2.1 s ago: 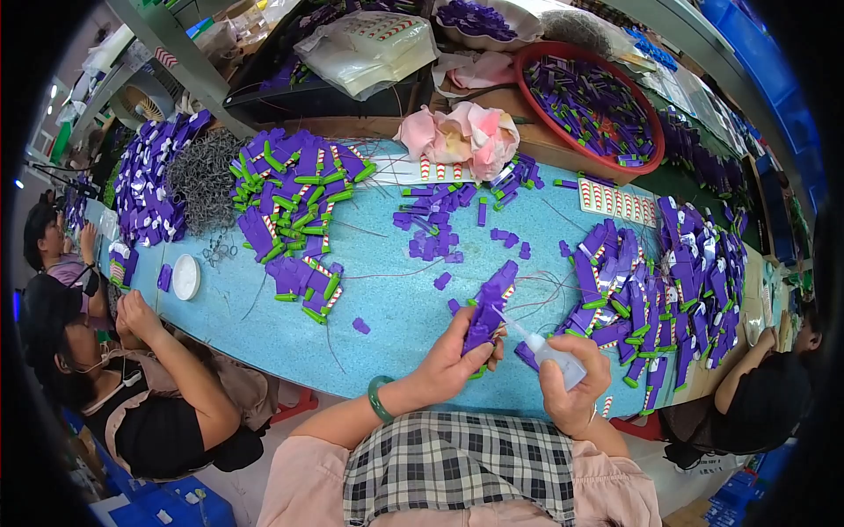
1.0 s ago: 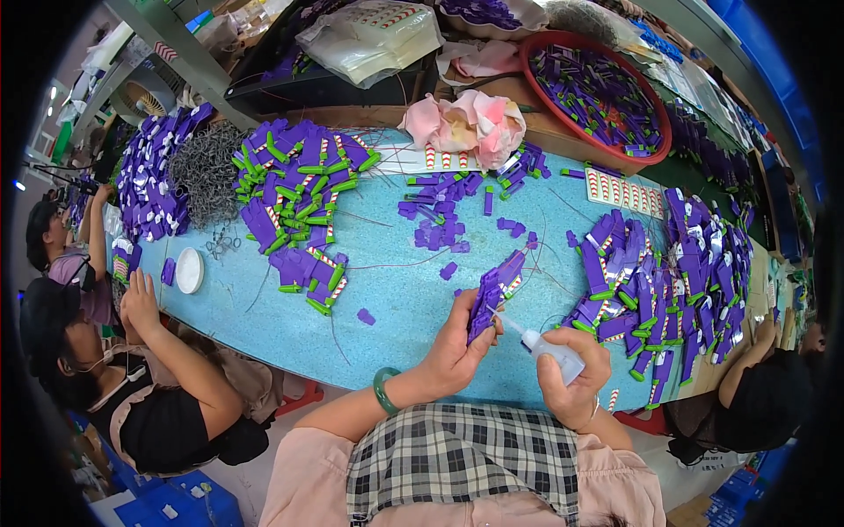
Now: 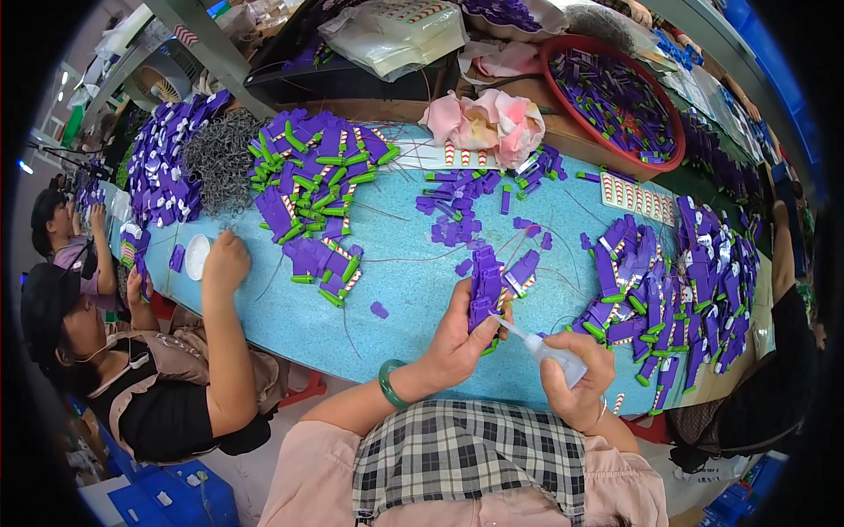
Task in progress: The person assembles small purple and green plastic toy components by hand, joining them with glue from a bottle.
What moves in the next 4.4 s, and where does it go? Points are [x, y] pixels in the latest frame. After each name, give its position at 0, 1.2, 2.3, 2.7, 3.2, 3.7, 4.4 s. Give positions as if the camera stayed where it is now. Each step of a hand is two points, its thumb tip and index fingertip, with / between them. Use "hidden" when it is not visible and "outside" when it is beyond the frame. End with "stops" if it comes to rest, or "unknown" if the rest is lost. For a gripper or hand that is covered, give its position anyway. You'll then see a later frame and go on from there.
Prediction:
small translucent glue bottle: [559, 361] [581, 356] [681, 404] [656, 400] [633, 388] [657, 384] [640, 380]
bunch of purple and green toy wings: [484, 292] [291, 117] hidden hidden hidden hidden hidden
bunch of purple and green toy wings: hidden hidden [587, 370] [483, 340] [482, 324] [545, 343] [533, 296]
left hand: [499, 320]/[500, 285] [299, 126]/[281, 107] [577, 390]/[584, 376] [474, 365]/[477, 351] [471, 346]/[467, 327] [540, 360]/[554, 340] [526, 327]/[520, 307]
right hand: [541, 362]/[549, 343] [569, 355]/[579, 337] [687, 415]/[692, 394] [656, 408]/[659, 385] [629, 394]/[634, 371] [656, 390]/[660, 369] [637, 387]/[641, 364]

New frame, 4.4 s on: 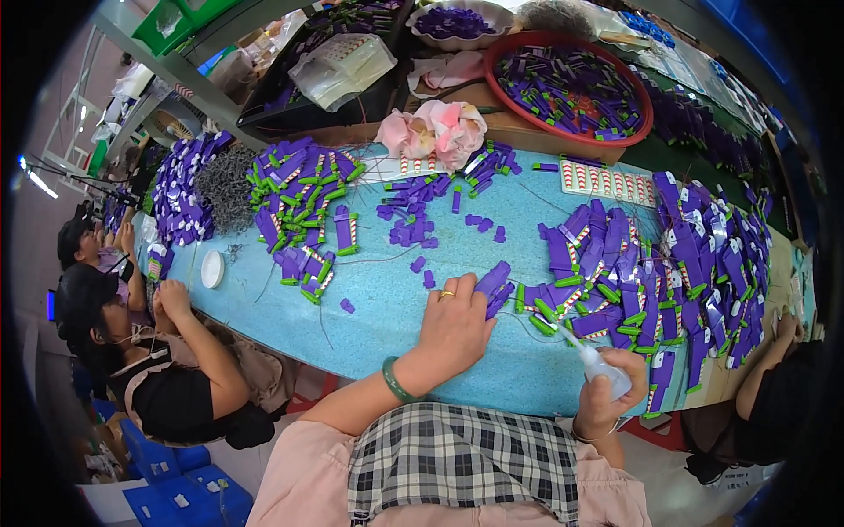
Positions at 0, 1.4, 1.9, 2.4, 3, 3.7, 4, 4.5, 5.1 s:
small translucent glue bottle: [604, 374] [504, 325] [503, 321] [500, 327] [506, 328] [507, 330] [498, 329] [497, 333] [495, 338]
bunch of purple and green toy wings: [493, 290] [444, 301] [449, 300] [451, 294] [438, 296] [437, 291] [445, 292] [422, 283] [420, 281]
left hand: [488, 322]/[480, 301] [455, 318]/[462, 287] [456, 321]/[461, 281] [462, 312]/[462, 283] [450, 307]/[456, 280] [450, 309]/[449, 277] [454, 311]/[450, 277] [435, 297]/[438, 269] [437, 297]/[431, 265]
right hand: [596, 382]/[608, 357] [491, 324]/[499, 303] [491, 319]/[495, 299] [486, 325]/[492, 306] [493, 327]/[499, 308] [490, 326]/[497, 307] [483, 328]/[490, 308] [485, 334]/[492, 315] [481, 336]/[485, 318]

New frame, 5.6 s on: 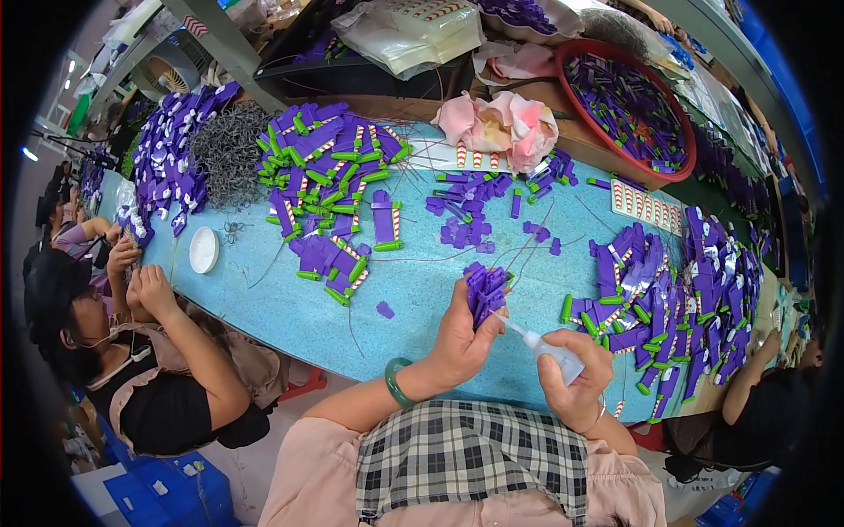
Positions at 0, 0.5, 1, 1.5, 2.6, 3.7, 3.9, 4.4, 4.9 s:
small translucent glue bottle: [557, 358] [585, 352] [631, 362] [691, 352] [665, 362] [650, 373] [613, 378] [568, 364] [565, 350]
bunch of purple and green toy wings: [484, 294] [311, 125] hidden hidden hidden hidden hidden hidden hidden
bunch of purple and green toy wings: hidden hidden hidden hidden [509, 291] [490, 334] [474, 326] [491, 326] [492, 319]
left hand: [500, 315]/[490, 276] [329, 148]/[316, 128] [398, 146]/[397, 108] [635, 311]/[652, 270] [522, 331]/[529, 311] [474, 350]/[484, 332] [467, 342]/[472, 306] [501, 331]/[512, 311] [499, 332]/[510, 305]
right hand: [544, 359]/[550, 339] [574, 351]/[584, 333] [620, 358]/[633, 342] [681, 356]/[692, 341] [663, 370]/[668, 346] [642, 385]/[647, 357] [604, 388]/[616, 358] [553, 362]/[567, 341] [550, 349]/[561, 327]

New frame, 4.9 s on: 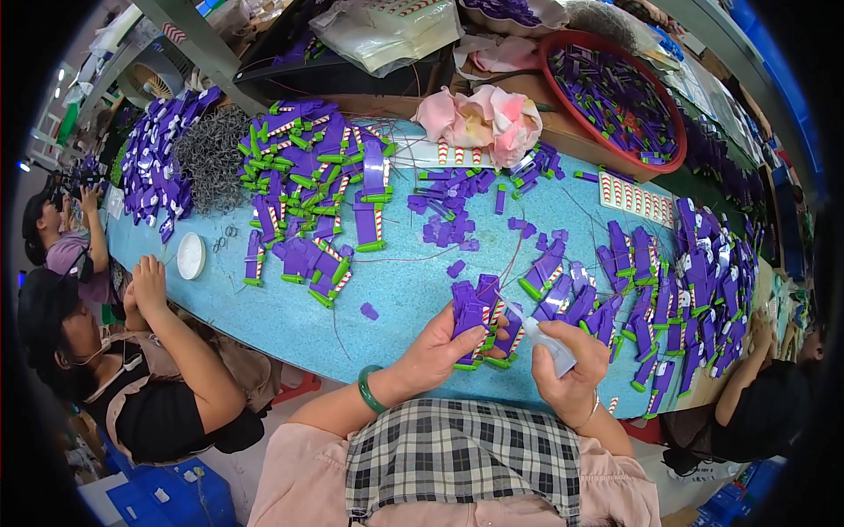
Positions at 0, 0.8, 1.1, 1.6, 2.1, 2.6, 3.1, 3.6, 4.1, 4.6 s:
small translucent glue bottle: [551, 348] [557, 351] [555, 350] [553, 357] [553, 365] [554, 365] [546, 364] [543, 364] [557, 360] [612, 365]
bunch of purple and green toy wings: [475, 318] [485, 311] [485, 310] [485, 322] [489, 310] [479, 312] [475, 308] [478, 291] [335, 210] hidden
left hand: [483, 331]/[494, 303] [489, 330]/[494, 291] [487, 332]/[492, 291] [490, 336]/[507, 309] [494, 332]/[503, 297] [490, 326]/[499, 291] [487, 326]/[496, 289] [488, 316]/[480, 269] [345, 223]/[334, 206] [379, 228]/[364, 206]
right hand: [536, 347]/[546, 324] [541, 350]/[552, 327] [538, 351]/[549, 329] [538, 356]/[547, 335] [539, 365]/[546, 344] [539, 365]/[545, 345] [531, 363]/[539, 341] [528, 365]/[536, 343] [544, 364]/[551, 342] [600, 366]/[614, 344]

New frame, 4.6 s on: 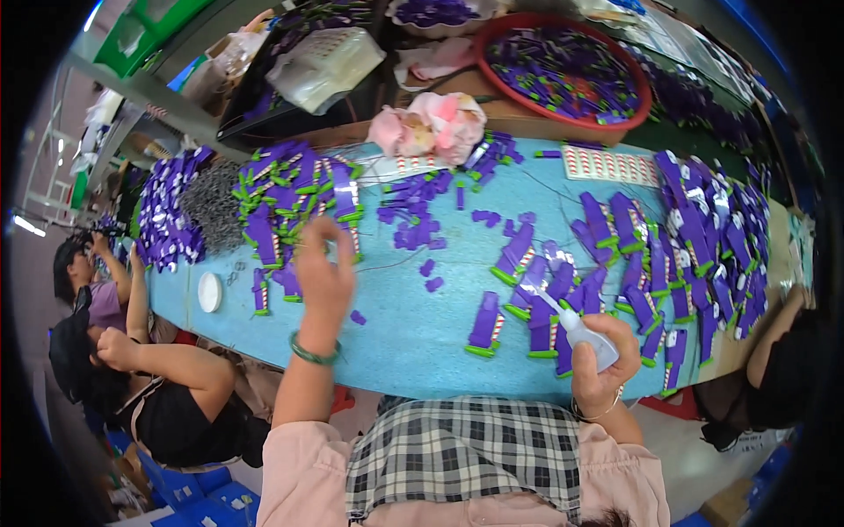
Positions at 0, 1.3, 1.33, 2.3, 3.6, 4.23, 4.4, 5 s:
small translucent glue bottle: [589, 343] [676, 365] [678, 365] [561, 372] [538, 340] stops
bunch of purple and green toy wings: hidden [566, 357] [566, 365] [460, 307] [467, 317] [466, 318] [465, 318] [473, 307]
left hand: [356, 240]/[338, 224] [554, 361]/[565, 342] [562, 372]/[575, 353] [466, 326]/[458, 300] [476, 326]/[491, 302] [474, 327]/[491, 305] [474, 329]/[491, 306] [483, 326]/[489, 291]
right hand: [576, 345]/[588, 320] [673, 371]/[682, 351] [678, 372]/[687, 351] [547, 372]/[557, 350] [528, 340]/[533, 316] [525, 334]/[531, 312] [528, 334]/[528, 315] [525, 342]/[530, 317]

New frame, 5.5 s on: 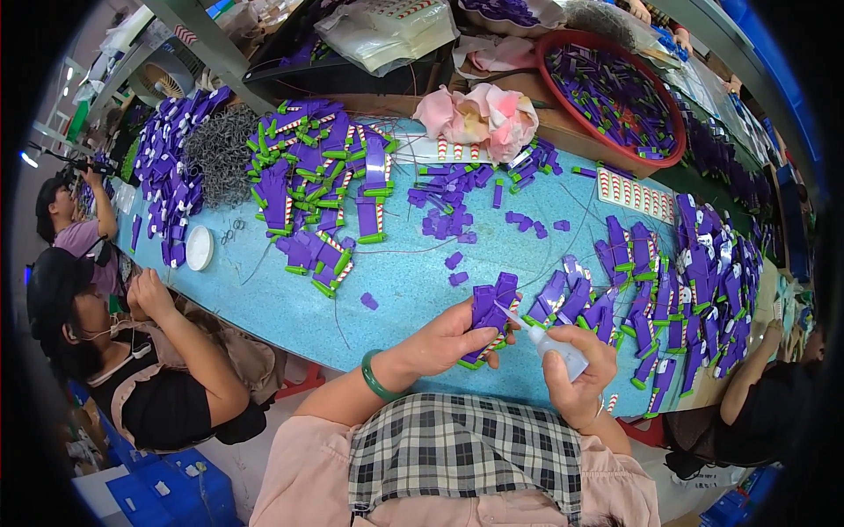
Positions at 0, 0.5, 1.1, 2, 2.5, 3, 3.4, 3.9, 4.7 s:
small translucent glue bottle: [559, 354] [558, 360] [550, 360] [555, 362] [544, 357] [573, 360] [632, 368] [673, 392] [659, 399]
bunch of purple and green toy wings: [491, 315] [493, 309] [490, 301] [476, 292] [471, 290] [294, 181] hidden hidden hidden
bunch of purple and green toy wings: hidden hidden hidden hidden hidden hidden hidden [488, 236] [478, 338]
left hand: [497, 330]/[515, 301] [501, 331]/[513, 304] [498, 323]/[506, 285] [492, 312]/[495, 274] [486, 310]/[483, 269] [304, 193]/[280, 175] [504, 274]/[501, 242] [508, 247]/[507, 223] [474, 359]/[477, 349]
right hand: [550, 352]/[555, 332] [543, 356]/[552, 335] [536, 358]/[543, 339] [541, 361]/[549, 339] [531, 356]/[537, 336] [564, 359]/[570, 340] [623, 370]/[635, 349] [670, 393]/[678, 375] [661, 406]/[667, 383]

